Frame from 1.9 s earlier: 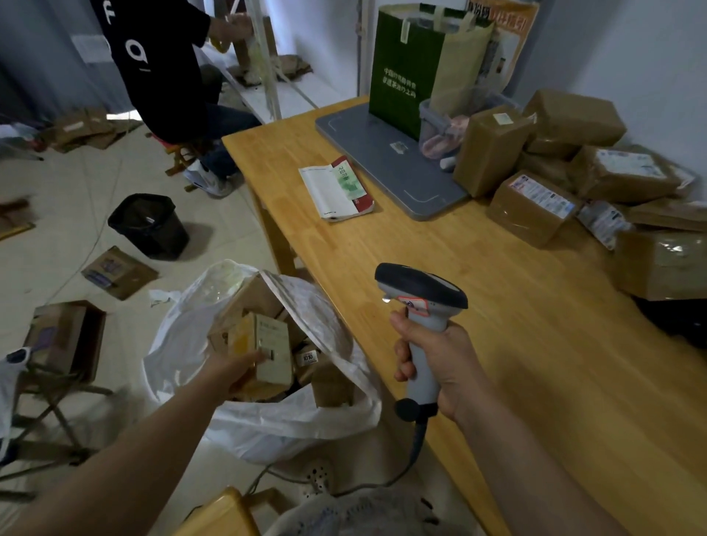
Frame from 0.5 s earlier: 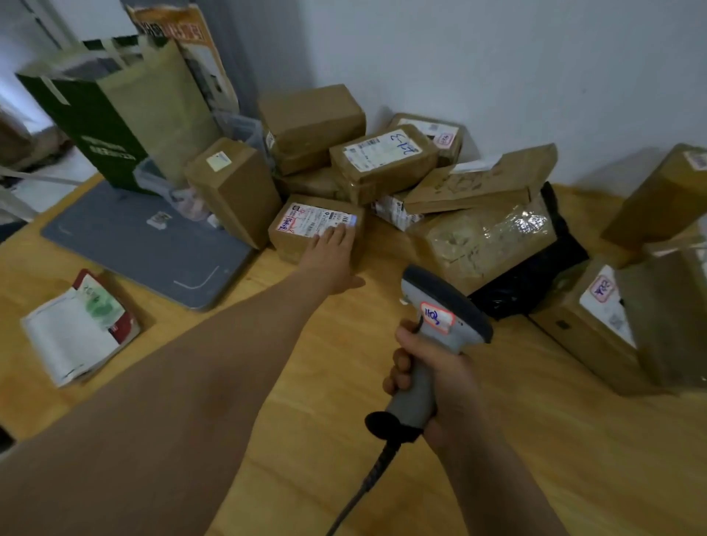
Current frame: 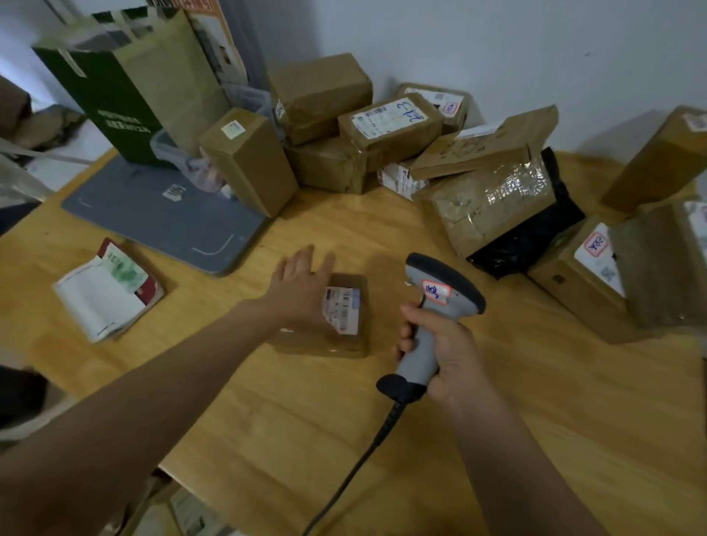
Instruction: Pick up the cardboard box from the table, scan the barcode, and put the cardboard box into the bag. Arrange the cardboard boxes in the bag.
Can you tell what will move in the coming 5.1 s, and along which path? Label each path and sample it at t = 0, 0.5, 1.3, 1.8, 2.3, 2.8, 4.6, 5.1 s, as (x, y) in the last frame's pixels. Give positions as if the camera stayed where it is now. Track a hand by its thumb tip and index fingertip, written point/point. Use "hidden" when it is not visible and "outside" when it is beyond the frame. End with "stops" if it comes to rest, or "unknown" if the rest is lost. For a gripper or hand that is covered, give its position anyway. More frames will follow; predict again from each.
gray barcode scanner: (431, 320) (379, 378) outside outside outside outside (182, 503) (191, 489)
cardboard box with large red-marked shipping label: (323, 315) (266, 447) outside outside outside outside outside outside
left hand: (345, 338)/(330, 252) (286, 373)/(280, 363) (9, 495)/outside outside outside outside outside outside
right hand: (394, 312)/(401, 313) (337, 374)/(349, 365) outside outside outside outside (175, 534)/(210, 503) (182, 523)/(219, 475)

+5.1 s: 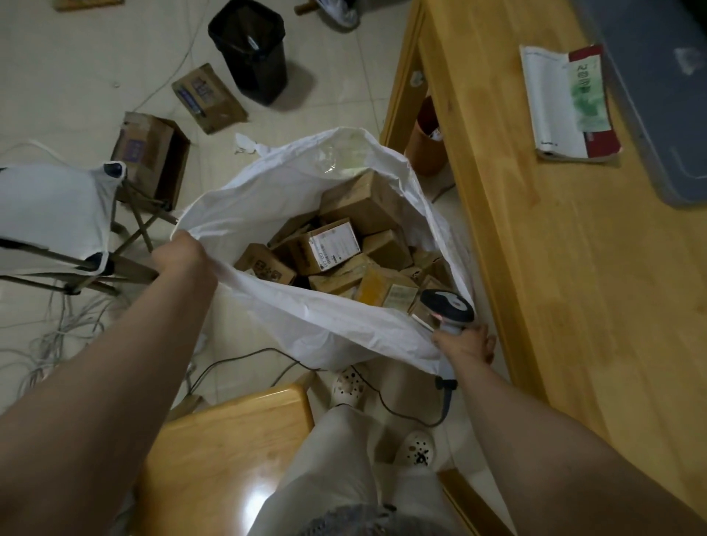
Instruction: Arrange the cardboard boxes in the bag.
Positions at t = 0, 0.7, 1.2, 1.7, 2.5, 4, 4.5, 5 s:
gray barcode scanner: (447, 318) (424, 174) (437, 147) (454, 101) (483, 77) (527, 173) (538, 180) outside
large white woven bag: (326, 252) (309, 254) (312, 242) (326, 216) (302, 199) (360, 185) (362, 151) (394, 164)
left hand: (176, 236)/(180, 244) (207, 230)/(197, 241) (189, 220)/(192, 221) (197, 170)/(202, 188) (132, 148)/(143, 173) (394, 62)/(397, 23) (385, 177)/(389, 158) outside
right hand: (434, 335)/(467, 330) (406, 205)/(418, 193) (416, 174)/(431, 161) (440, 141)/(449, 133) (450, 120)/(461, 97) (498, 204)/(511, 192) (505, 195)/(524, 185) outside

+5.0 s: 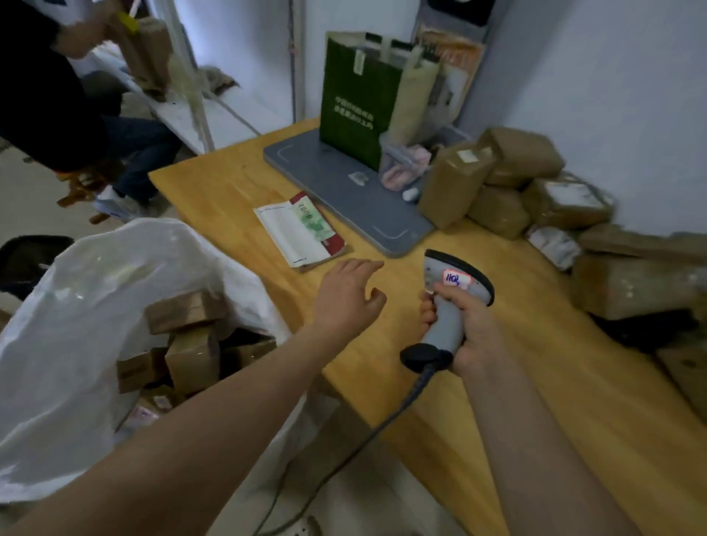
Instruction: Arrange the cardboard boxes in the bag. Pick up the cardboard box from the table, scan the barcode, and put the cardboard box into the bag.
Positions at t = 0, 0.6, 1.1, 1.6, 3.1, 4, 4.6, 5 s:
gray barcode scanner: (450, 304) outside outside outside outside outside outside (672, 455)
cardboard box with 150 label: hidden outside outside outside (555, 328) stops
small cardboard box with red corner sticker: hidden hidden hidden outside outside (627, 448) stops
yellow-taped cardboard box: hidden outside outside outside outside outside outside (681, 371)
left hand: (380, 289)/(380, 258) outside outside outside outside/(706, 379) outside outside (680, 390)/(668, 338)
right hand: (428, 288)/(420, 297) outside outside outside outside outside (693, 435)/outside (646, 442)/(659, 452)

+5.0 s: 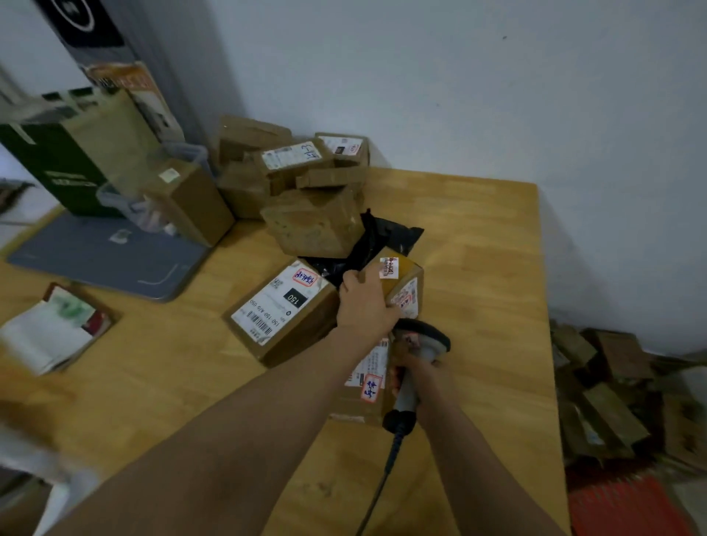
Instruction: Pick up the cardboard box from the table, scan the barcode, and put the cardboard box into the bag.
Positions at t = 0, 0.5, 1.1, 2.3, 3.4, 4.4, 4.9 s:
gray barcode scanner: (413, 362) (410, 384) (85, 372) outside (249, 359) outside outside
yellow-taped cardboard box: (395, 284) (348, 249) (58, 333) outside (25, 485) stops
left hand: (396, 303)/(376, 260) (314, 299)/(303, 278) outside outside (265, 357)/(213, 296) unknown
right hand: (393, 362)/(400, 368) (371, 370)/(381, 367) (49, 380)/(57, 381) outside (215, 369)/(221, 371) outside outside

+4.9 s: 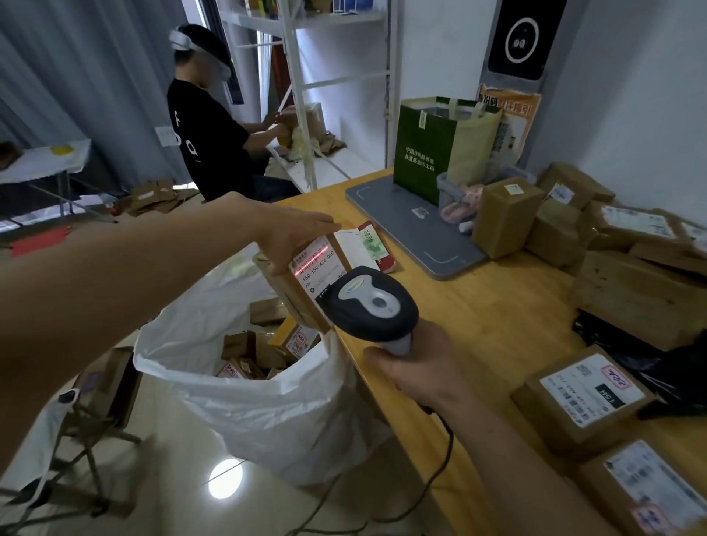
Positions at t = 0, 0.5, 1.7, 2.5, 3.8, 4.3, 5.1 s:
gray barcode scanner: (378, 318) (380, 320) outside (478, 349) (410, 331) (447, 343) outside
cardboard box with 150 label: hidden (306, 289) hidden (283, 370) (283, 370) hidden hidden
cardboard box with red-circled label: (583, 398) (583, 398) (585, 394) (391, 284) (289, 295) (244, 327) (244, 327)
small cardboard box with red corner sticker: (646, 490) (646, 490) (646, 490) (646, 490) (646, 490) (646, 490) (664, 495)
right hand: (364, 347)/(377, 343) (356, 350)/(370, 342) (652, 454)/(669, 471) (463, 379)/(478, 383) (391, 362)/(401, 347) (417, 360)/(428, 366) outside

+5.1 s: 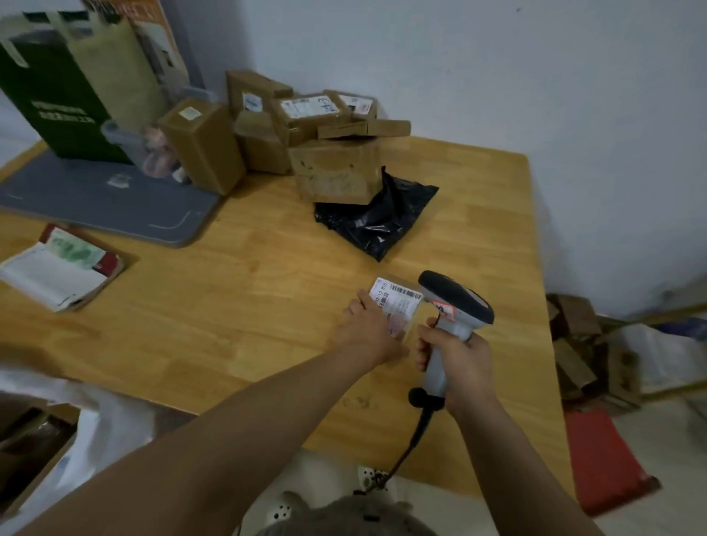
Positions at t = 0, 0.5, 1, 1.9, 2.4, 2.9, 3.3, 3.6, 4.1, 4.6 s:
gray barcode scanner: (449, 323) (328, 303) (277, 302) (212, 314) (116, 357) (258, 247) (412, 185) (439, 189) (433, 195) (334, 252)
small cardboard box with red corner sticker: (392, 309) (267, 268) (221, 264) (36, 299) outside (25, 435) stops
flat cardboard box with doodle print: (365, 129) (365, 129) (365, 129) (365, 129) (365, 129) (365, 129) (365, 129) (373, 132) (349, 126) (226, 315)
left hand: (408, 339)/(356, 284) (253, 307)/(221, 239) (210, 304)/(170, 241) (52, 326)/outside outside (173, 273)/(141, 266) (344, 184)/(325, 157) (382, 131)/(378, 90) (338, 156)/(337, 137) (224, 368)/(213, 349)
right hand: (418, 331)/(420, 331) (315, 340)/(323, 346) (266, 338)/(277, 342) (191, 350)/(202, 349) (98, 400)/(104, 394) (223, 260)/(227, 257) (378, 183)/(383, 183) (411, 189)/(414, 186) (402, 197)/(407, 191) (304, 267)/(307, 262)

